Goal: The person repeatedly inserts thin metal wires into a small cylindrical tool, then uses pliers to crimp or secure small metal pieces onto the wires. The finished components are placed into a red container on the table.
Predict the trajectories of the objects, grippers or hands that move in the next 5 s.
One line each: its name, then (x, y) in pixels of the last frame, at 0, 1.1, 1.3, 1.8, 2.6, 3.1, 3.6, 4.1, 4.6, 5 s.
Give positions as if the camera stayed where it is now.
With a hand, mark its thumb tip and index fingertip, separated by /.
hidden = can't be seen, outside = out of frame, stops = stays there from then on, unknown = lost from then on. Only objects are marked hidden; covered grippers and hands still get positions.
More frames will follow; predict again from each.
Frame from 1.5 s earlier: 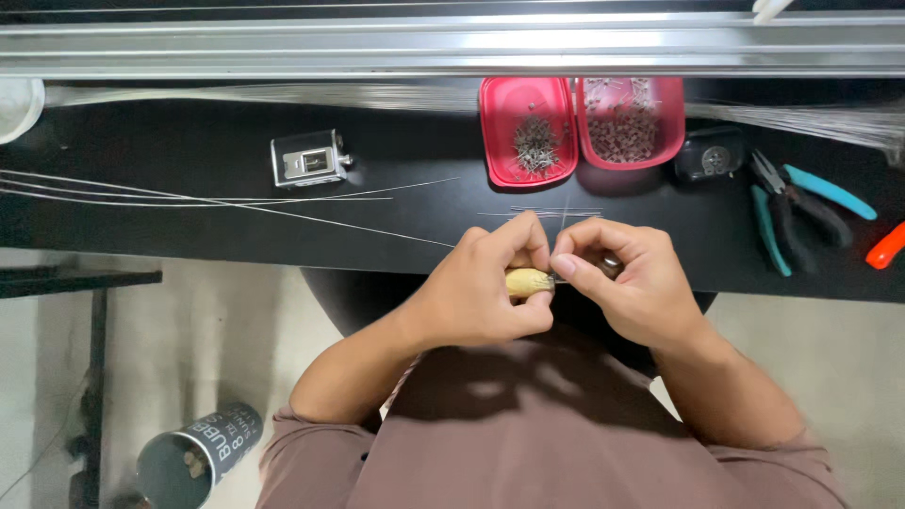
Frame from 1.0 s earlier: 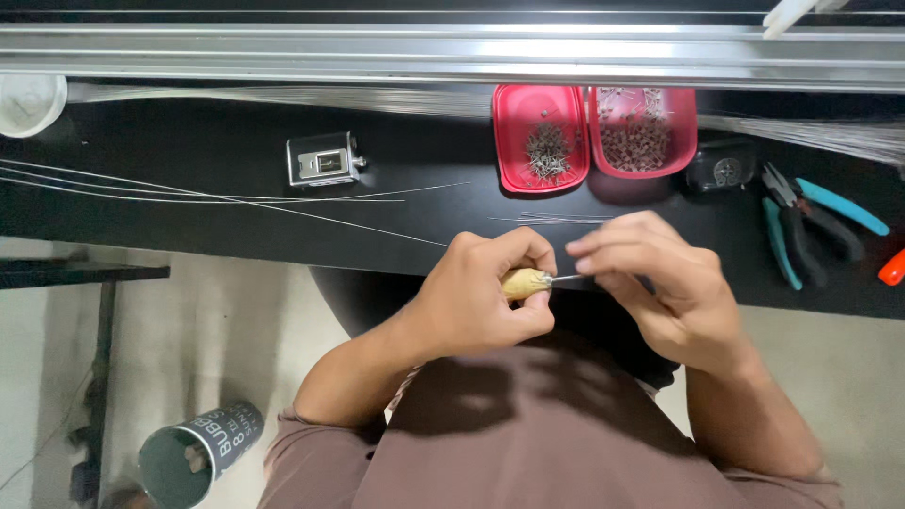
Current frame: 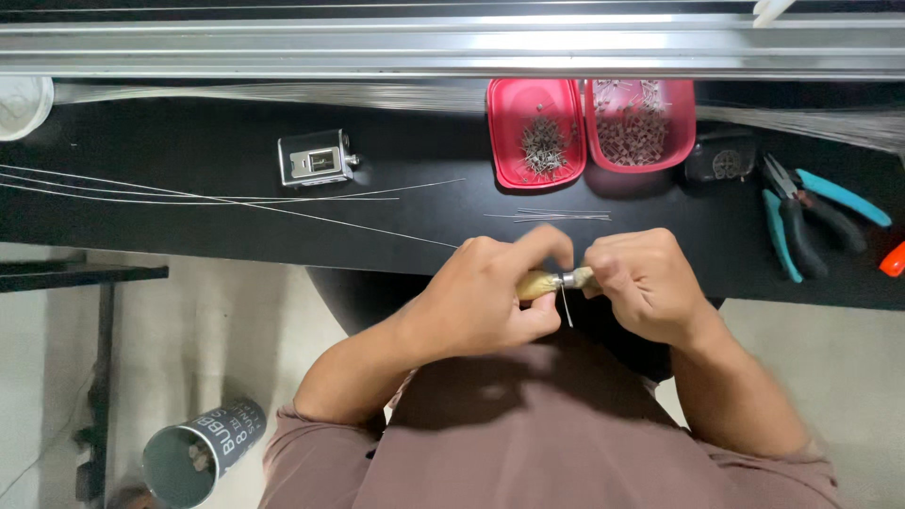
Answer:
yellow-handled winding tool with metal pin: (537, 284) (534, 275) (505, 218) (511, 264) (531, 289) (536, 291) (537, 294) (546, 298) (519, 279) (532, 288)
small cylindrical tool with metal tip: (578, 277) (604, 261) (634, 228) (640, 238) (651, 258) (619, 273) (626, 273) (643, 281) (665, 290) (583, 283)
short thin wire: (567, 305) (559, 277) hidden hidden hidden hidden hidden hidden hidden hidden
short thin wire: hidden hidden hidden (548, 217) (617, 236) (574, 240) (582, 250) (571, 244) (569, 291) (567, 332)
left hand: (544, 301)/(561, 265) (541, 294)/(537, 258) (519, 229)/(533, 196) (532, 280)/(523, 249) (545, 308)/(542, 281) (556, 306)/(552, 276) (558, 312)/(554, 281) (557, 303)/(561, 281) (531, 294)/(537, 277) (542, 299)/(547, 283)
right hand: (600, 251)/(594, 298) (606, 275)/(612, 250) (621, 232)/(599, 218) (585, 207)/(584, 207) (615, 242)/(609, 250) (570, 255)/(569, 260) (577, 262)/(578, 266) (572, 252)/(566, 261) (593, 287)/(597, 282) (581, 287)/(568, 266)

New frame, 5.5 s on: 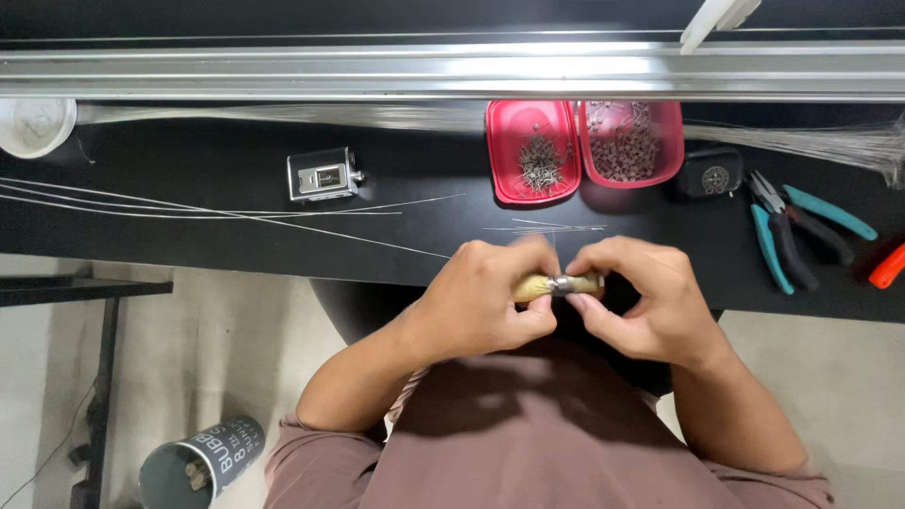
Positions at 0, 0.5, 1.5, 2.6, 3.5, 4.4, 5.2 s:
yellow-handled winding tool with metal pin: (533, 288) (535, 292) (493, 218) (536, 303) (519, 291) (539, 306) (533, 296)
small cylindrical tool with metal tip: (580, 284) (582, 281) (589, 224) (617, 285) (599, 288) (585, 294) (572, 292)
short thin wire: (556, 254) (579, 269) hidden hidden hidden hidden hidden
short thin wire: hidden hidden hidden (582, 251) (548, 297) (574, 328) (558, 292)
left hand: (543, 300)/(552, 280) (544, 297)/(553, 284) (509, 224)/(532, 190) (552, 323)/(551, 291) (527, 308)/(536, 292) (547, 312)/(570, 288) (545, 315)/(548, 267)
right hand: (571, 295)/(570, 272) (585, 266)/(559, 260) (575, 240)/(576, 211) (575, 279)/(573, 283) (603, 292)/(586, 288) (610, 272)/(590, 311) (579, 284)/(573, 290)

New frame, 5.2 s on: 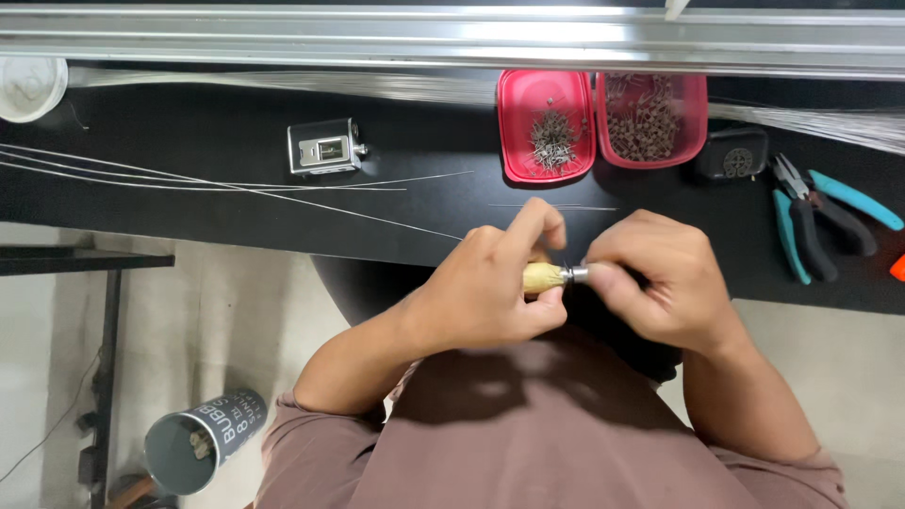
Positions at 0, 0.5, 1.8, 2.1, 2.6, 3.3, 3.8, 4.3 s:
yellow-handled winding tool with metal pin: (543, 277) (548, 271) (517, 249) (524, 235) (532, 264) (548, 288) (525, 277) (529, 275)
small cylindrical tool with metal tip: (584, 274) (595, 263) hidden (622, 271) (677, 263) (619, 267) (614, 267) (610, 266)
short thin wire: hidden hidden (581, 215) (566, 202) (659, 222) (582, 228) (572, 256) (561, 285)
left hand: (555, 298)/(561, 248) (553, 276)/(545, 263) (543, 264)/(549, 228) (570, 232)/(573, 227) (544, 281)/(536, 254) (566, 301)/(564, 264) (541, 295)/(545, 274) (543, 290)/(550, 278)
right hand: (592, 266)/(585, 272) (595, 263)/(592, 280) (628, 212)/(623, 216) (584, 254)/(576, 256) (617, 255)/(621, 256) (576, 273)/(579, 275) (600, 273)/(589, 274) (614, 275)/(609, 269)

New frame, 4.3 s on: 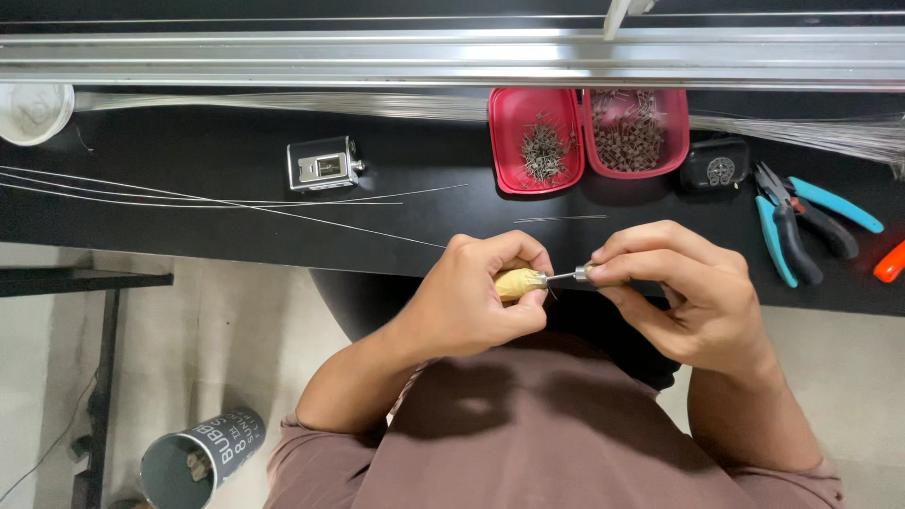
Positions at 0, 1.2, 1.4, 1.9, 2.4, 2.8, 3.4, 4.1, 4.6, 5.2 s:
yellow-handled winding tool with metal pin: (520, 283) (539, 293) (539, 290) (537, 278) (503, 212) (506, 258) (536, 291) (527, 290) (521, 288) (539, 295)
small cylindrical tool with metal tip: (597, 273) (585, 284) (582, 286) (591, 268) (600, 271) (606, 272) (616, 275) (606, 266) (597, 281) (588, 288)
short thin wire: (552, 293) (564, 289) (569, 305) (560, 276) hidden hidden hidden hidden hidden hidden
short thin wire: hidden hidden hidden hidden (547, 222) (558, 224) (587, 249) (568, 276) (553, 297) (562, 267)
left hand: (534, 298)/(541, 286) (547, 300)/(565, 283) (551, 312)/(562, 256) (547, 290)/(544, 268) (515, 224)/(537, 157) (525, 274)/(517, 241) (553, 310)/(555, 280) (541, 300)/(545, 280) (531, 308)/(541, 291) (548, 309)/(562, 293)
right hand: (601, 281)/(596, 275) (610, 252)/(604, 303) (590, 270)/(588, 298) (587, 278)/(591, 266) (573, 216)/(578, 216) (592, 212)/(592, 214) (579, 265)/(574, 270) (596, 280)/(579, 260) (609, 283)/(594, 271) (579, 306)/(582, 275)

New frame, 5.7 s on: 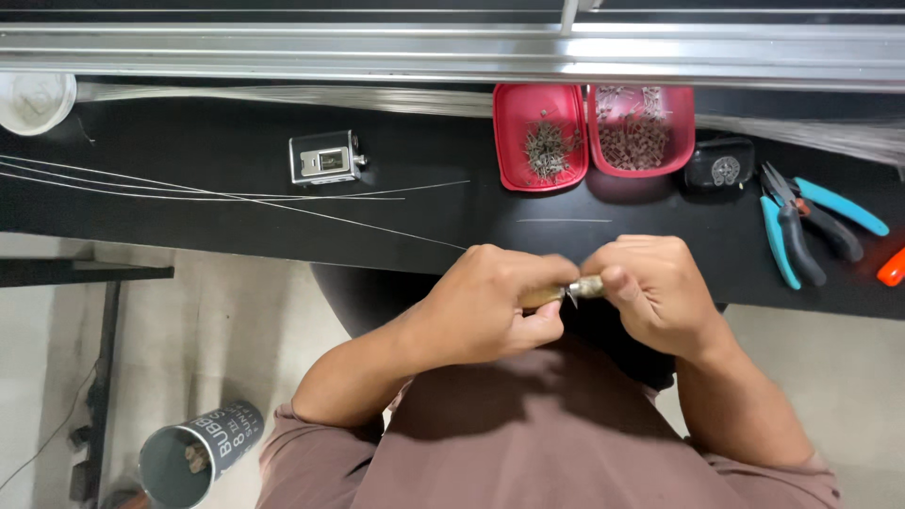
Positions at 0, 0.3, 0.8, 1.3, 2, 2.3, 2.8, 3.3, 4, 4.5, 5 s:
yellow-handled winding tool with metal pin: (543, 297) (544, 295) (530, 268) (506, 208) (515, 223) (525, 244) (540, 287) (544, 297) (533, 283) (545, 290) (549, 290)
small cylindrical tool with metal tip: (587, 287) (589, 286) (651, 253) hidden hidden hidden (639, 278) (618, 277) (588, 276) stops
short thin wire: (574, 300) (568, 290) (554, 269) hidden hidden hidden hidden hidden hidden hidden hidden
short thin wire: hidden hidden hidden (563, 222) (560, 251) (582, 313) (598, 245) (581, 264) (558, 291) (567, 304) (576, 318)
left hand: (551, 308)/(569, 288) (552, 305)/(570, 287) (532, 284)/(542, 243) (524, 212)/(540, 127) (527, 237)/(543, 166) (541, 265)/(542, 224) (553, 309)/(556, 275) (553, 309)/(574, 289) (544, 300)/(551, 286) (557, 305)/(562, 293) (553, 306)/(575, 269)
right hand: (608, 264)/(584, 291) (612, 261)/(583, 291) (645, 262)/(659, 238) (595, 250)/(581, 234) (574, 282)/(577, 250) (586, 300)/(578, 299) (581, 259)/(585, 272) (596, 244)/(574, 265) (600, 283)/(598, 261) (588, 301)/(584, 260) (609, 260)/(588, 291)

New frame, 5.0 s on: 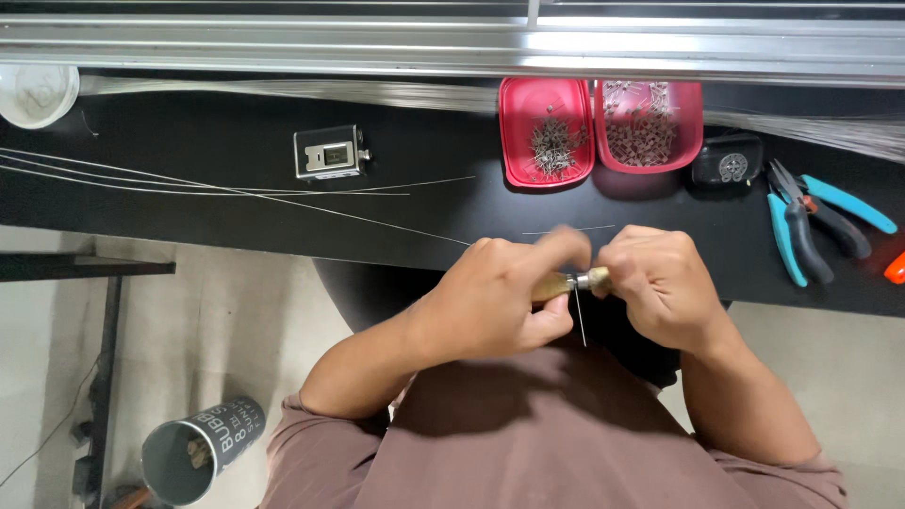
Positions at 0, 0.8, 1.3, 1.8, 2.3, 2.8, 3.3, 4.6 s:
yellow-handled winding tool with metal pin: (553, 286) (548, 283) (526, 236) (524, 228) (548, 285) (537, 283) (535, 283) (556, 291)
small cylindrical tool with metal tip: (595, 279) (602, 275) (615, 276) (628, 278) (641, 279) (614, 251) (589, 281) (602, 282)
short thin wire: (580, 314) (572, 264) (550, 234) hidden hidden hidden hidden hidden
short thin wire: (568, 229) (568, 229) (578, 229) (568, 298) (602, 242) (584, 270) (566, 299) (579, 285)
left hand: (557, 302)/(580, 265) (558, 296)/(559, 281) (534, 255)/(555, 218) (539, 250)/(536, 211) (565, 305)/(558, 267) (549, 301)/(558, 276) (548, 301)/(555, 287) (564, 297)/(579, 284)
right hand: (614, 256)/(592, 287) (595, 288)/(596, 264) (646, 262)/(611, 232) (585, 289)/(571, 291) (581, 267)/(584, 272) (608, 261)/(592, 236) (601, 286)/(586, 269) (627, 271)/(584, 278)

